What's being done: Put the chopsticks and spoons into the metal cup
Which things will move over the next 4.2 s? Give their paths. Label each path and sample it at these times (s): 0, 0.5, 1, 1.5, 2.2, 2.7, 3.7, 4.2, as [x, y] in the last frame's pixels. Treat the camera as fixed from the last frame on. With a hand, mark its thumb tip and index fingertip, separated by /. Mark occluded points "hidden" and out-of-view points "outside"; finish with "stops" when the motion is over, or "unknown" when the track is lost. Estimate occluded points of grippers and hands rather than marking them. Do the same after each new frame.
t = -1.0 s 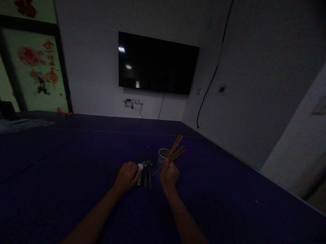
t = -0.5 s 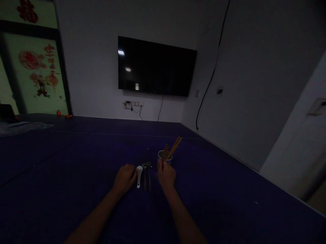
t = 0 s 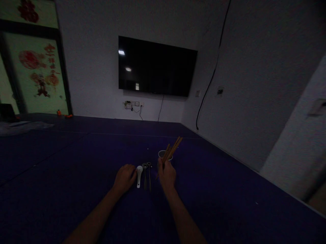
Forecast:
bunch of wooden chopsticks: [165, 159] [178, 167] [180, 158] [175, 151] [177, 153] [176, 150] [169, 148] [170, 147]
right hand: [160, 160]/[159, 162] [170, 165]/[166, 163] [175, 156]/[170, 157] [170, 154]/[170, 158] [173, 156]/[174, 151] [173, 152]/[169, 155] [170, 153]/[169, 154] [171, 155]/[170, 156]

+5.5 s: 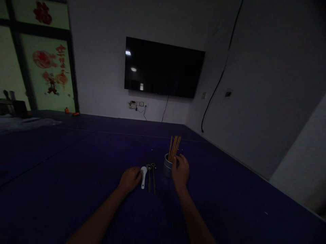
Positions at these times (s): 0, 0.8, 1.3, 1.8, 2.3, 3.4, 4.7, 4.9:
white ceramic spoon: [144, 176] [143, 175] [143, 174] [140, 171] [146, 165] [166, 160] [179, 160] [179, 160]
left hand: [142, 173]/[141, 176] [145, 180]/[139, 184] [144, 179]/[139, 184] [140, 178]/[137, 183] [144, 175]/[143, 179] [148, 180]/[148, 182] [148, 178]/[146, 182] [148, 177]/[146, 181]
right hand: [176, 158]/[175, 156] [154, 176]/[152, 178] [154, 180]/[153, 182] [154, 180]/[153, 182] [149, 181]/[141, 169] [165, 169]/[163, 161] [180, 159]/[177, 164] [180, 159]/[178, 165]

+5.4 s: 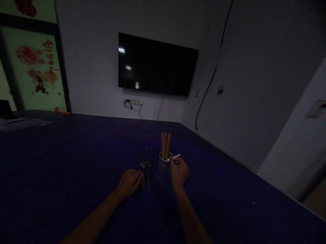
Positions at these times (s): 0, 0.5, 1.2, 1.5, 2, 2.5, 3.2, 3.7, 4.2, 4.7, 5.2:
short metal spoon: [143, 174] [143, 174] [143, 174] [143, 174] [143, 174] [143, 174] [144, 175] [142, 174] [142, 172] [145, 160] [169, 159]
right hand: [172, 157]/[173, 161] [173, 156]/[172, 157] [173, 155]/[172, 156] [173, 156]/[171, 158] [174, 156]/[175, 155] [174, 158]/[172, 157] [171, 159]/[173, 156] [180, 159]/[177, 157] [146, 168]/[148, 176] [145, 174]/[138, 164] [167, 161]/[164, 157]

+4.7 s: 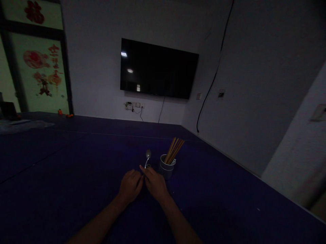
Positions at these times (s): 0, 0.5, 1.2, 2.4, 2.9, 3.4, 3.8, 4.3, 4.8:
short metal spoon: [146, 163] [170, 162] hidden hidden hidden hidden hidden hidden hidden
long metal spoon: [149, 179] [149, 179] [149, 179] [151, 174] [148, 164] [149, 161] [163, 167] [173, 163] [176, 161]
left hand: [142, 177]/[142, 182] [143, 179]/[143, 180] [144, 179]/[143, 182] [145, 180]/[143, 185] [147, 181]/[144, 186] [144, 178]/[142, 185] [147, 186]/[145, 188] [146, 181]/[143, 186] [146, 180]/[143, 185]
right hand: [146, 178]/[139, 167] [168, 165]/[165, 161] [177, 160]/[178, 159] [152, 180]/[151, 183] [147, 169]/[145, 172] [149, 172]/[146, 161] [162, 170]/[158, 163] [172, 161]/[169, 162] [175, 161]/[176, 157]

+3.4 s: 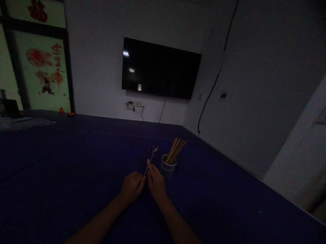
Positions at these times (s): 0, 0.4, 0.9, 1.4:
long metal spoon: [150, 161] [165, 167] [175, 163] [178, 162]
left hand: [145, 178]/[143, 185] [148, 186]/[145, 188] [147, 181]/[144, 186] [146, 180]/[144, 185]
right hand: [150, 172]/[147, 161] [163, 171]/[159, 163] [174, 162]/[170, 162] [176, 162]/[177, 157]

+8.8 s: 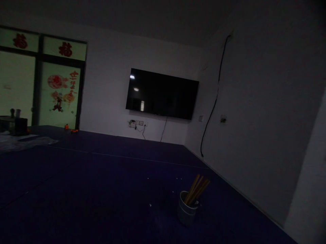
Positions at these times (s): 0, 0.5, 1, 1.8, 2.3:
bunch of wooden chopsticks: [196, 190] [196, 190] [196, 190] [197, 189] [186, 182]
metal cup: [187, 209] [187, 209] [187, 209] [189, 204] [178, 200]

